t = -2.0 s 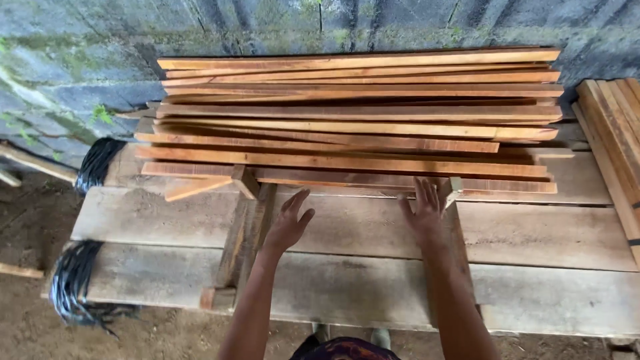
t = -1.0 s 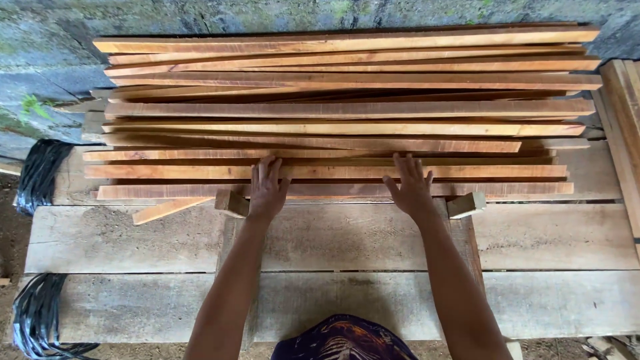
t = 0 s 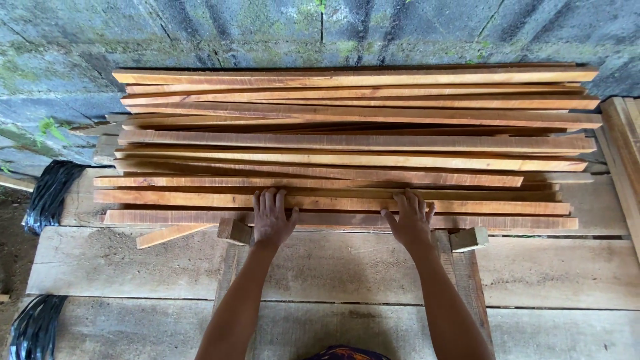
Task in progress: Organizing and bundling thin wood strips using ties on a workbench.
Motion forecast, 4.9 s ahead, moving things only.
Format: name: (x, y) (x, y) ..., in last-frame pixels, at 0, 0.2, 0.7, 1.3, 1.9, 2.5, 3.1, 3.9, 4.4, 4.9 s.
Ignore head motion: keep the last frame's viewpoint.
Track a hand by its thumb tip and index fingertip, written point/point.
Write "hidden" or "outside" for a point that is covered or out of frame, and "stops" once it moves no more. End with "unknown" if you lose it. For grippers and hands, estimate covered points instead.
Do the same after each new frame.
orange wood strip: (332, 203) (333, 202) (338, 202) (342, 209) (334, 252) (341, 259) (344, 250) (336, 250) (345, 248) (343, 246)
left hand: (293, 210)/(282, 192) (294, 212)/(283, 193) (289, 209)/(282, 194) (288, 215)/(280, 199) (283, 257)/(275, 232) (298, 272)/(277, 254) (302, 263)/(290, 245) (306, 259)/(293, 241) (339, 255)/(334, 243) (282, 239)/(274, 240)
right hand: (383, 212)/(394, 197) (384, 212)/(397, 198) (391, 214)/(402, 199) (407, 219)/(423, 200) (409, 262)/(428, 248) (383, 271)/(399, 252) (382, 264)/(394, 248) (383, 260)/(391, 243) (348, 255)/(352, 248) (413, 245)/(418, 244)

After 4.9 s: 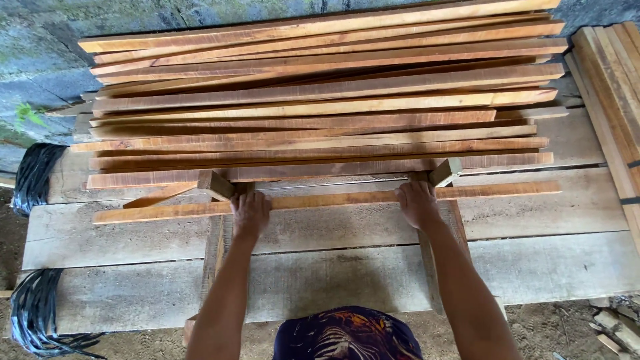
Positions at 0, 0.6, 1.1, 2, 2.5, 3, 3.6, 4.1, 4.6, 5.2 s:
brown wood strip with a notched edge: (330, 88) (330, 88) (330, 88) (322, 81) (321, 82) (329, 81) (326, 142) (332, 181) (336, 207) (331, 209)
left hand: (270, 197)/(262, 200) (273, 196)/(266, 203) (272, 195)/(268, 199) (263, 103)/(254, 85) (251, 103)/(249, 90) (249, 105)/(240, 88) (260, 163)/(241, 144) (260, 200)/(248, 182) (265, 222)/(261, 203) (275, 221)/(269, 205)
right hand: (395, 192)/(401, 192) (387, 195)/(404, 198) (391, 187)/(397, 193) (384, 99)/(383, 75) (378, 92)/(380, 71) (391, 90)/(398, 65) (399, 147)/(403, 125) (393, 187)/(406, 168) (387, 214)/(395, 194) (388, 216)/(392, 196)

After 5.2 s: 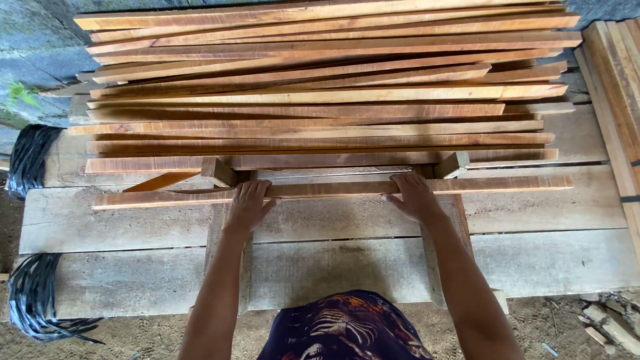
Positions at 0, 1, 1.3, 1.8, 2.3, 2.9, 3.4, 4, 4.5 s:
left hand: (275, 201)/(268, 184) (280, 196)/(269, 181) (306, 200)/(296, 184) (279, 196)/(268, 187) (283, 197)/(275, 185) (287, 197)/(276, 180) (284, 200)/(273, 183) (288, 201)/(275, 187) (262, 196)/(259, 181)
right hand: (389, 198)/(393, 179) (384, 194)/(390, 176) (359, 197)/(365, 181) (381, 198)/(391, 185) (381, 196)/(383, 179) (381, 194)/(383, 175) (383, 195)/(393, 180) (381, 199)/(391, 185) (400, 197)/(405, 181)

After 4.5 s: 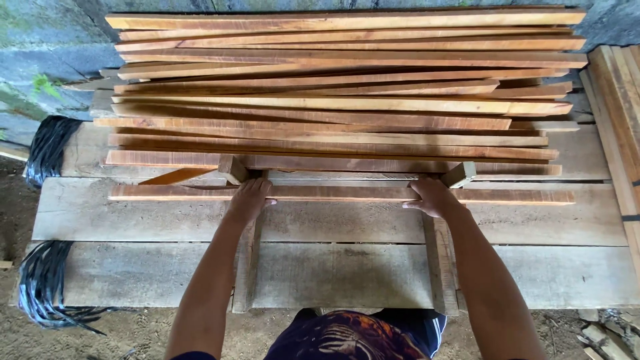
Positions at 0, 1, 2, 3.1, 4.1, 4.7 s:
reddish-brown wood strip: (333, 163) (333, 163) (338, 159) (340, 186) (337, 219) (338, 222)
left hand: (269, 201)/(267, 186) (314, 190)/(306, 189) (281, 169)/(270, 153) (272, 190)/(265, 181) (293, 229)/(278, 213) (280, 222)/(275, 213)
right hand: (406, 206)/(411, 190) (371, 179)/(371, 179) (388, 166)/(399, 147) (396, 191)/(409, 173) (382, 227)/(389, 208) (391, 224)/(395, 215)

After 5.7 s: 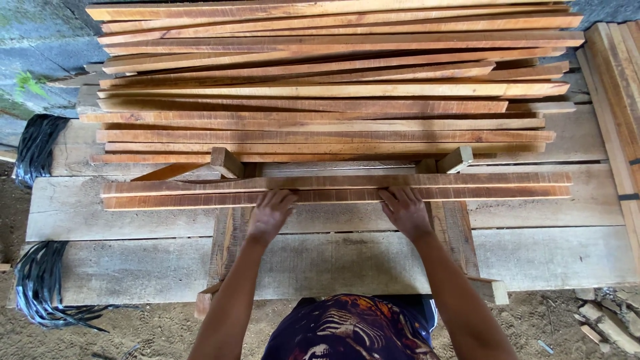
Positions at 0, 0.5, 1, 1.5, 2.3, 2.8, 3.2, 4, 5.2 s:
brown wood strip with a notched edge: (336, 182) (336, 182) (336, 182) (339, 179) (339, 180) (339, 180) (338, 180) (334, 169) (334, 169)
reddish-brown wood strip: (336, 196) (335, 195) (336, 194) (338, 193) (338, 194) (338, 193) (337, 193) (334, 182) (334, 182)
left hand: (294, 208)/(293, 197) (291, 199)/(299, 195) (298, 205)/(302, 196) (281, 205)/(278, 176) (297, 209)/(284, 177) (309, 194)/(294, 179) (302, 179)/(292, 179) (270, 64)/(268, 60) (275, 5)/outside
right hand: (381, 200)/(381, 192) (362, 196)/(358, 193) (352, 202)/(350, 188) (387, 205)/(387, 175) (380, 202)/(388, 175) (378, 181)/(384, 176) (378, 171)/(386, 178) (392, 66)/(397, 56) outside

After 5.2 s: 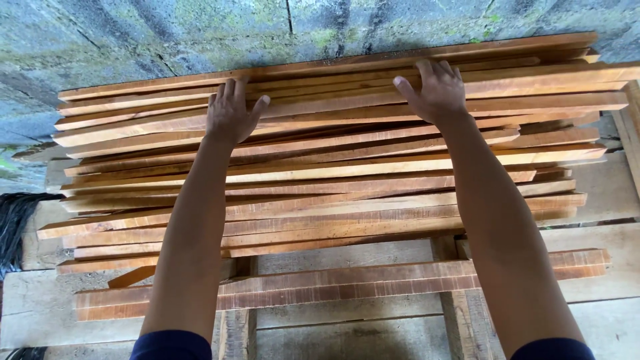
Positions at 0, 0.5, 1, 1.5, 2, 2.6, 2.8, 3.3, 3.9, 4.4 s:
yellowish wood strip: (345, 96) (346, 109) (344, 153) (334, 148) (347, 164) (341, 167) (342, 173) (353, 230) (340, 297) (334, 319)
bunch of pale wood strips: (325, 88) (326, 105) (317, 149) (306, 193) (302, 199) stops
left hand: (266, 99)/(242, 79) (274, 111)/(249, 90) (276, 151)/(255, 135) (278, 185)/(260, 175) (261, 175)/(257, 158) (271, 177)/(258, 165) (274, 187)/(254, 174) (266, 243)/(253, 221) (256, 292)/(256, 294) (277, 336)/(266, 315)
right hand: (398, 80)/(418, 64) (390, 99)/(418, 78) (389, 148)/(409, 122) (390, 193)/(409, 163) (413, 169)/(423, 150) (420, 176)/(428, 163) (423, 172)/(439, 168) (443, 218)/(452, 207) (442, 286)/(440, 284) (421, 320)/(428, 303)

